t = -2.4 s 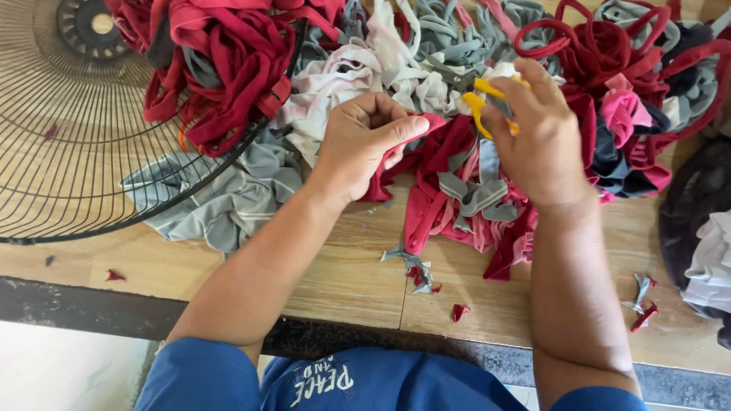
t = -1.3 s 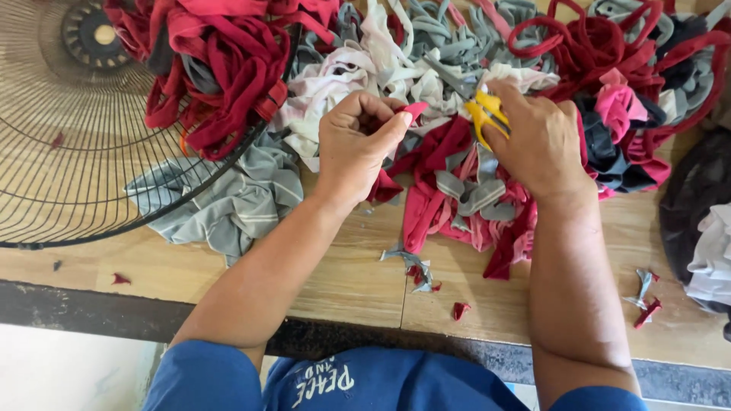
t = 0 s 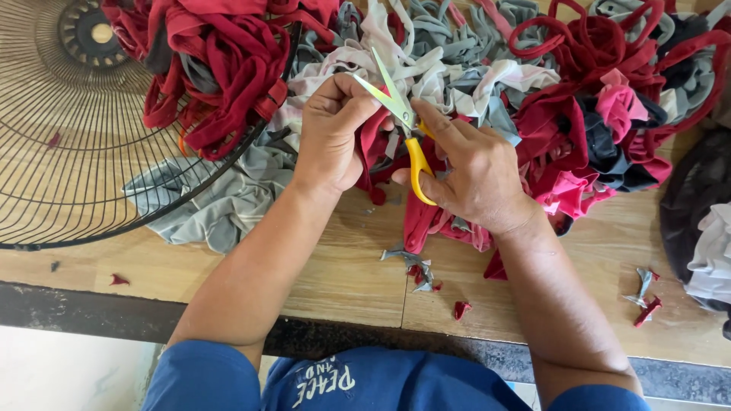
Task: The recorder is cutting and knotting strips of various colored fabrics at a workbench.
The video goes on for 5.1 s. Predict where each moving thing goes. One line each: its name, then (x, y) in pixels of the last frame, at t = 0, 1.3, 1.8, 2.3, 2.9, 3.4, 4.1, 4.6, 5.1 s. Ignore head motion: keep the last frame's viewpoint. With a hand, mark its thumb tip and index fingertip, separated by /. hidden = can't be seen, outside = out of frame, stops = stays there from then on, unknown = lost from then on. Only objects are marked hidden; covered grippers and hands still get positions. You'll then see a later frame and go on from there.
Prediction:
yellow-handled scissors: (409, 131) (412, 132) (407, 132) (409, 126) (481, 87) (490, 79) stops
long red fabric strip: (371, 131) (373, 137) (372, 140) (371, 134) (409, 151) (400, 139) (414, 140) (410, 128) (415, 135)
left hand: (372, 101)/(361, 102) (374, 99)/(366, 102) (373, 101)/(365, 108) (374, 102)/(364, 109) (417, 138)/(397, 136) (403, 117)/(389, 119) (420, 113)/(408, 117) (414, 104)/(416, 110) (426, 115)/(429, 110)
right hand: (393, 172)/(420, 98) (394, 156)/(421, 99) (390, 155)/(421, 95) (391, 153)/(419, 94) (444, 129)/(455, 83) (497, 125)/(516, 78) (443, 112)/(434, 114) (440, 123)/(439, 120) (432, 129)/(435, 121)

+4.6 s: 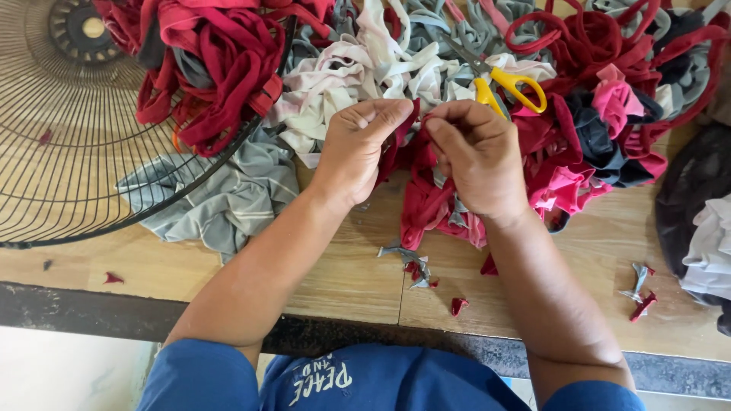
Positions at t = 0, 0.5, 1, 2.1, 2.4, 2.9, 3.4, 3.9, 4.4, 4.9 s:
long red fabric strip: (405, 128) (411, 135) (418, 135) (419, 144) (422, 141) (412, 153) (413, 139) (409, 136) stops
left hand: (409, 103)/(411, 109) (421, 114)/(424, 109) (422, 127)/(422, 113) (418, 131)/(423, 122) (411, 117)/(424, 105) (411, 139)/(414, 127) (393, 107)/(401, 115) (416, 125)/(419, 118) (405, 127)/(410, 123) (405, 125)/(413, 123)
right hand: (436, 123)/(434, 119) (428, 128)/(431, 120) (426, 135)/(432, 123) (431, 128)/(436, 100) (437, 129)/(440, 122) (424, 144)/(425, 142) (425, 144)/(424, 137) (423, 139)/(426, 136) (431, 130)/(424, 137) (424, 135)/(419, 138)

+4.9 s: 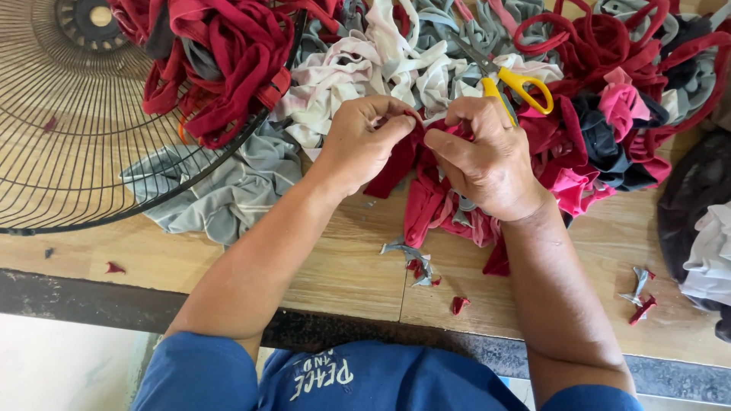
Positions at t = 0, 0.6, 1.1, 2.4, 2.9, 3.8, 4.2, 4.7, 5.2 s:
long red fabric strip: (410, 137) (411, 139) (422, 127) (426, 125) (417, 137) (413, 132) (417, 124) (419, 123) (425, 127)
left hand: (411, 124)/(418, 122) (406, 127)/(415, 120) (427, 132)/(423, 120) (418, 113)/(419, 113) (414, 116)/(419, 120) (418, 112)/(416, 120) stops
right hand: (430, 134)/(425, 137) (453, 124)/(446, 109) (437, 127)/(430, 126) (434, 124)/(444, 117) (421, 131)/(431, 126) (417, 131)/(417, 118) (431, 129)/(430, 118) (420, 126)/(426, 121) (434, 129)/(435, 131)

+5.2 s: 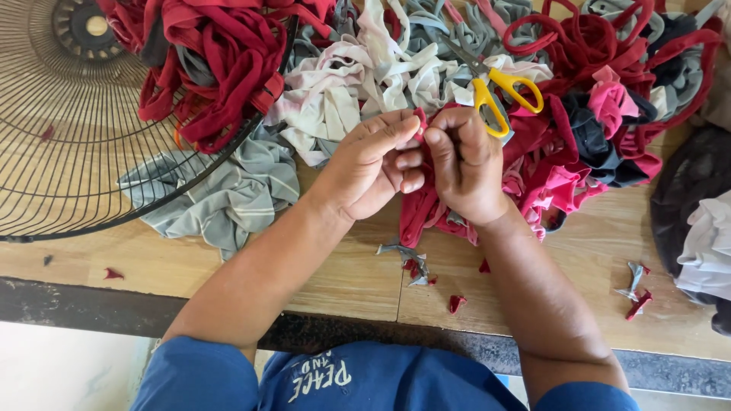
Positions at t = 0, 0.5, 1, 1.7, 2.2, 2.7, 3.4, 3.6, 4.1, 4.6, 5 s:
long red fabric strip: (420, 128) (404, 121) (296, 135) (411, 112) (334, 134) (329, 143) (424, 116) (390, 143) (387, 148) (412, 145) (456, 107)
grey fabric strip: hidden hidden (370, 160) (370, 160) (370, 160) (370, 160) (370, 160) (370, 160) (370, 160) (389, 108) (379, 91)
white fabric strip: hidden hidden (382, 105) (382, 105) (382, 105) (382, 105) (414, 101) (420, 111) (433, 77) stops
left hand: (416, 115)/(428, 127) (387, 89)/(391, 109) (163, 17)/(188, 8) (214, 21)/(239, 50) (231, 17)/(261, 39) (280, 38)/(295, 56) (392, 117)/(382, 119) (362, 92)/(367, 107) (399, 123)/(384, 109) (367, 116)/(363, 106) (356, 102)/(355, 63)
right hand: (430, 130)/(430, 132) (417, 138)/(410, 125) (410, 161)/(406, 135) (593, 64)/(585, 67) (449, 175)/(449, 180) (364, 138)/(366, 138) (456, 88)/(450, 80) (438, 102)/(434, 91) (506, 61)/(484, 73) (461, 134)/(451, 124) (484, 95)/(486, 86)

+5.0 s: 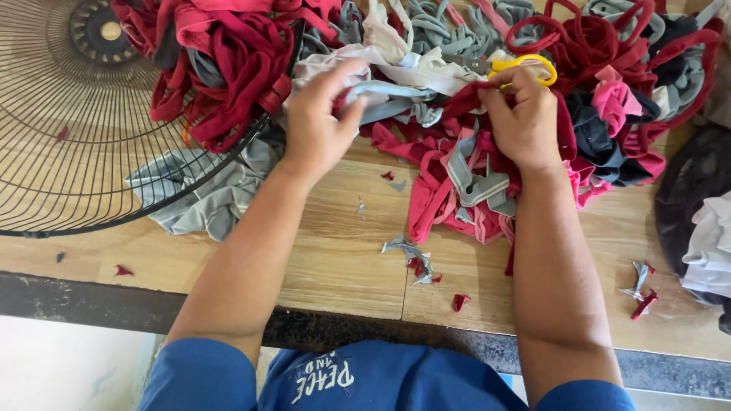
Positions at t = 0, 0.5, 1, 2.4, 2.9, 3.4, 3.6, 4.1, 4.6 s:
long red fabric strip: (459, 105) (488, 127) (453, 122) (499, 63) (503, 97) (402, 135) (404, 126) (395, 84) (427, 107)
grey fabric strip: (383, 90) (422, 103) (412, 97) (379, 105) (403, 155) (401, 179) stops
left hand: (360, 101)/(360, 63) (441, 124)/(441, 100) (392, 130)/(410, 104) (321, 59)/(352, 73) (390, 154)/(398, 138) (420, 158)/(432, 114) (413, 145)/(422, 114) (354, 65)/(346, 50) (450, 133)/(419, 65)
right hand: (487, 94)/(488, 85) (511, 96)/(501, 82) (472, 129)/(462, 100) outside/(708, 80) (685, 59)/(666, 61) (416, 152)/(407, 152) (423, 131)/(415, 125) (445, 119)/(447, 105) (500, 110)/(479, 35)

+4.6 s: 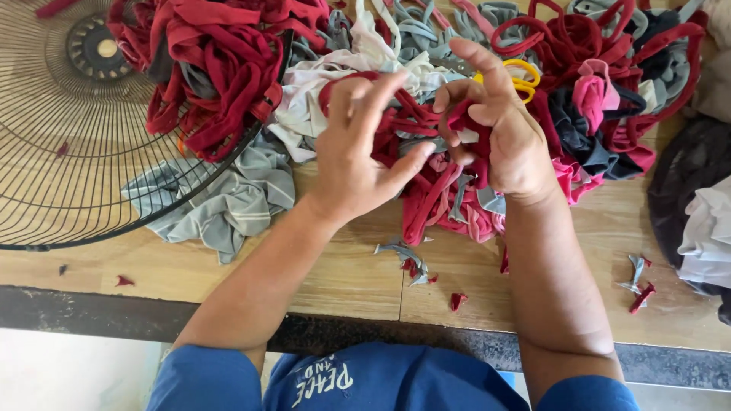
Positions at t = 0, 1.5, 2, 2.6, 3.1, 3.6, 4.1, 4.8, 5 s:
long red fabric strip: (411, 114) (392, 115) (398, 117) (406, 118) (397, 121) (391, 118) (391, 119) (392, 142) (395, 146)
left hand: (435, 138)/(399, 75) (406, 122)/(405, 121) (410, 125)/(412, 110) (395, 129)/(403, 132) (404, 131)/(405, 122) (393, 124)/(392, 123) (396, 123)/(399, 123) (386, 162)/(404, 105) (384, 170)/(408, 108)
right hand: (481, 114)/(458, 43) (407, 130)/(410, 121) (415, 135)/(414, 132) (423, 129)/(415, 128) (410, 135)/(406, 131) (404, 133)/(401, 129) (404, 130)/(403, 132) (400, 165)/(398, 157) (404, 159)/(401, 153)

